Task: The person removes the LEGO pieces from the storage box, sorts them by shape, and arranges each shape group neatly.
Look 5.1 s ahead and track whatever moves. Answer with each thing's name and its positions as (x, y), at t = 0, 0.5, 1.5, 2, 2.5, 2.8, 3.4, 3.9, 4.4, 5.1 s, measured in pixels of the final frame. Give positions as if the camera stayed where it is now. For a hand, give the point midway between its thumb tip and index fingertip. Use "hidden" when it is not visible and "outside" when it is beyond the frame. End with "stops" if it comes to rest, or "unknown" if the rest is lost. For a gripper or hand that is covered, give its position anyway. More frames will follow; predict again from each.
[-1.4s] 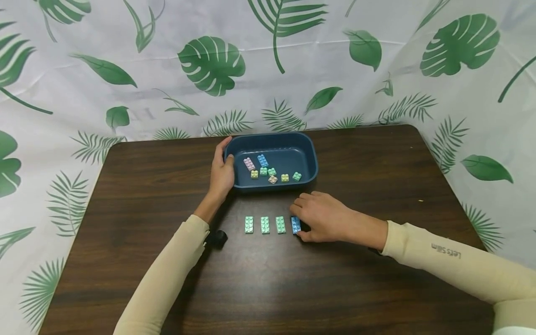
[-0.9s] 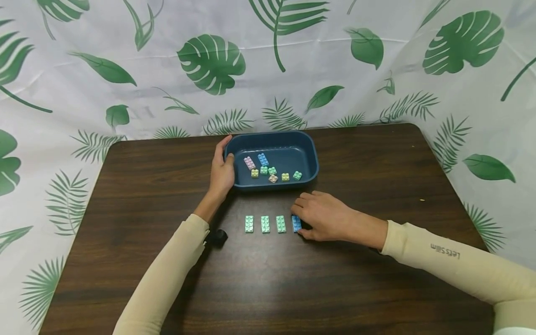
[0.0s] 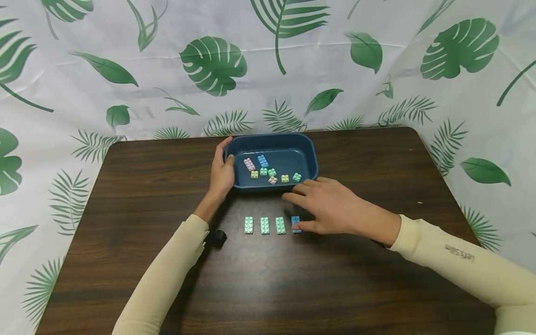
blue rectangular LEGO brick: (263, 161) (263, 161) (263, 161) (263, 161) (260, 161) (261, 161) (268, 162) (280, 167) (290, 193) (308, 220)
right hand: (291, 213) (279, 182) (260, 155) (258, 160) (260, 164) (261, 166) (269, 163) (280, 168) (290, 195) (308, 221)

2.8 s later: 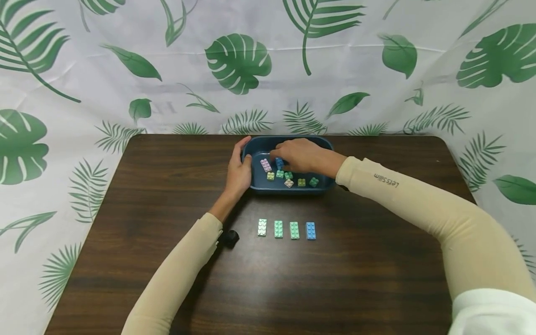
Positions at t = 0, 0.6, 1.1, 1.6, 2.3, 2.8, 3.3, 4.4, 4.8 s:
blue rectangular LEGO brick: (279, 163) (287, 164) (300, 171) (309, 199) (325, 228) stops
right hand: (279, 168) (287, 166) (300, 172) (309, 200) (325, 228) (329, 231) (329, 232) (321, 205) (303, 169)

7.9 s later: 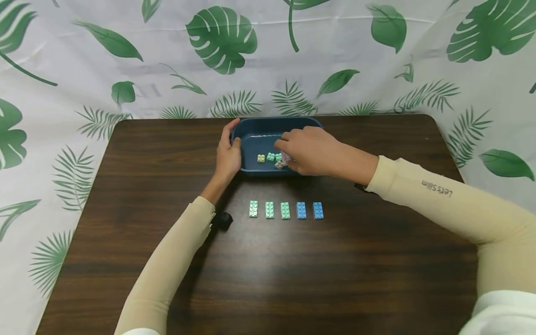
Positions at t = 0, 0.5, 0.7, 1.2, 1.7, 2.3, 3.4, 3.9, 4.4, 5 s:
pink rectangular LEGO brick: (286, 157) (318, 176) (331, 186) (337, 206) (336, 210) stops
right hand: (286, 158) (321, 177) (333, 188) (338, 208) (338, 211) (335, 209) (281, 152) (261, 147) (258, 153) (265, 160)

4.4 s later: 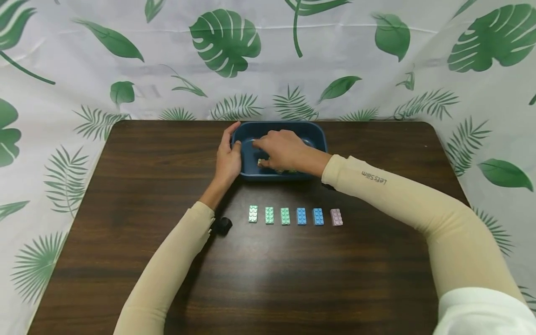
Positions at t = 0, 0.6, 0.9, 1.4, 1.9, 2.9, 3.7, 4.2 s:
yellow square LEGO brick: (260, 163) (261, 161) (264, 158) (271, 161) (268, 182) (253, 233) (251, 238) (250, 238)
right hand: (259, 157) (266, 164) (269, 162) (275, 164) (274, 185) (257, 234) (254, 239) (255, 238)

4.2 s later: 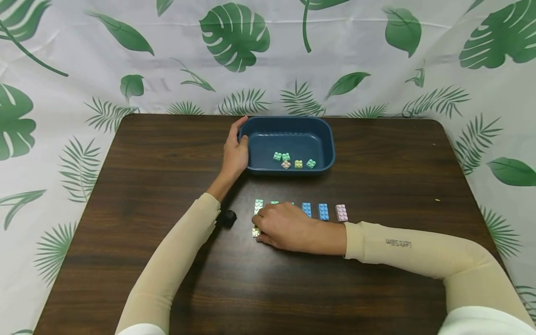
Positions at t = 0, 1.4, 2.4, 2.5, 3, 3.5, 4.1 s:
right hand: (261, 232) (297, 169) (314, 153) (314, 155) (315, 160) (315, 166) (315, 166)

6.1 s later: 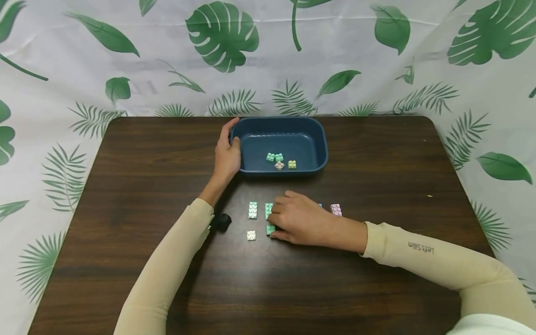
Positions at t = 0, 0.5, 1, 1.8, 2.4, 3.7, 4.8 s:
yellow square LEGO brick: (292, 164) (292, 164) (292, 164) (292, 164) (292, 164) (292, 164) (294, 189)
right hand: (275, 231) (272, 237) (272, 238) (278, 185) (291, 148) (296, 166) (299, 190)

